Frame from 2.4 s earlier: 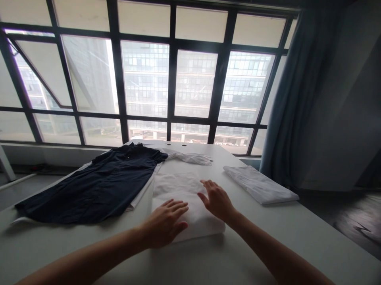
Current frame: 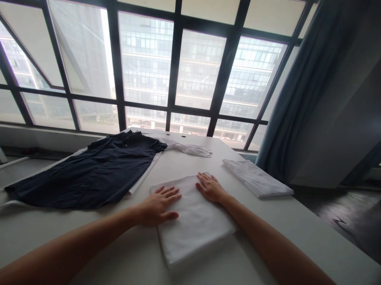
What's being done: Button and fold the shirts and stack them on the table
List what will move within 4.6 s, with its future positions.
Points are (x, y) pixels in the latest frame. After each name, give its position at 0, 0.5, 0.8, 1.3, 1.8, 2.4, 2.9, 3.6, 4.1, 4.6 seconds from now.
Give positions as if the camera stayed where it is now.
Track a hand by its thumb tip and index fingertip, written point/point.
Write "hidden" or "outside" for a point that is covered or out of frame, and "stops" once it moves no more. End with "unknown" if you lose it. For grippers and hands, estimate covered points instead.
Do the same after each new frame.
folded white shirt: (190, 215) (193, 215) (195, 213) (183, 204) (188, 205) (191, 210) (191, 207) (214, 183) (255, 158) (265, 175)
left hand: (178, 215)/(183, 196) (170, 198)/(173, 188) (169, 196)/(172, 189) (156, 194)/(151, 198) (175, 210)/(173, 205) (179, 203)/(178, 188) (165, 188)/(163, 177) (166, 189)/(162, 180) stops
right hand: (196, 183)/(196, 175) (202, 181)/(203, 174) (212, 175)/(215, 171) (210, 176)/(211, 175) (205, 180)/(210, 189) (203, 186)/(209, 193) (206, 184)/(209, 189) (227, 158)/(229, 161) (267, 136)/(267, 137) (239, 171)/(241, 171)

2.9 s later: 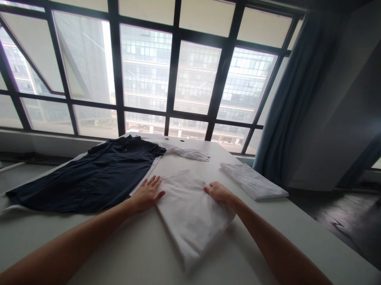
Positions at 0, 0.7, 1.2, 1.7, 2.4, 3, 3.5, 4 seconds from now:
folded white shirt: (190, 211) (212, 186) (251, 161) (261, 178) (259, 180) stops
navy short-sleeved shirt: (94, 177) (94, 177) (94, 177) (94, 177) (94, 177) (98, 174) (130, 206) (140, 212)
left hand: (165, 192)/(163, 181) (166, 193)/(162, 184) (166, 194)/(163, 185) (166, 194)/(162, 185) (158, 186)/(156, 180) (145, 168)/(143, 170) (181, 226)/(173, 233) unknown
right hand: (205, 187)/(208, 192) (224, 162)/(226, 165) (260, 141)/(261, 142) (236, 174)/(238, 174) unknown

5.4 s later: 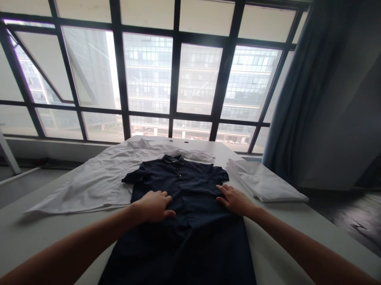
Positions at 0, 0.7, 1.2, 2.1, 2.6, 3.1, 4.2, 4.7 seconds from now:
navy short-sleeved shirt: (183, 218) (182, 218) (185, 210) (182, 191) (183, 192) (183, 202) (182, 215) (181, 217)
left hand: (173, 215)/(170, 205) (161, 186)/(160, 180) (149, 193)/(151, 193) (143, 185)/(140, 187) (148, 185)/(140, 190) (119, 191)/(127, 205) (138, 184)/(139, 177) (125, 165)/(124, 170)
right hand: (218, 198)/(216, 189) (224, 208)/(214, 185) (236, 198)/(223, 187) (224, 192)/(226, 197) (222, 185)/(226, 192) (266, 171)/(255, 191) (229, 180)/(230, 179) (234, 178)/(235, 173)

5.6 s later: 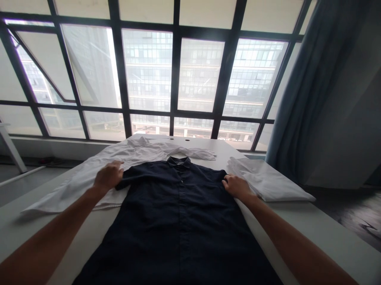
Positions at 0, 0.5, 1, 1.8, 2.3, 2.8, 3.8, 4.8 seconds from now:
navy short-sleeved shirt: (180, 217) (180, 216) (178, 213) (181, 208) (180, 208) (181, 210) stops
left hand: (124, 171)/(125, 164) (159, 208)/(166, 194) (177, 174)/(177, 177) (181, 175)/(178, 175) (185, 169)/(180, 175) (182, 171)/(181, 176) (182, 171)/(182, 173) (181, 171)/(181, 172)
right hand: (223, 181)/(225, 181) (208, 195)/(207, 183) (180, 177)/(185, 177) (182, 172)/(182, 172) stops

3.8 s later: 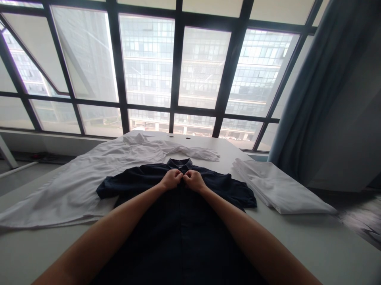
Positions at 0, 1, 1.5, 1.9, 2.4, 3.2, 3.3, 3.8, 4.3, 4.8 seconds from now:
navy short-sleeved shirt: (181, 224) (181, 225) (180, 219) (181, 210) stops
left hand: (182, 175)/(183, 178) (182, 175)/(181, 176) (176, 171)/(178, 168) (178, 170)/(180, 170) (182, 169)/(182, 170) (182, 172)/(182, 173) stops
right hand: (183, 176)/(184, 179) (183, 175)/(184, 179) (185, 172)/(183, 166) (184, 170)/(182, 169) (185, 172)/(183, 171) (185, 171)/(182, 172) (184, 171)/(182, 172) (185, 170)/(182, 170) stops

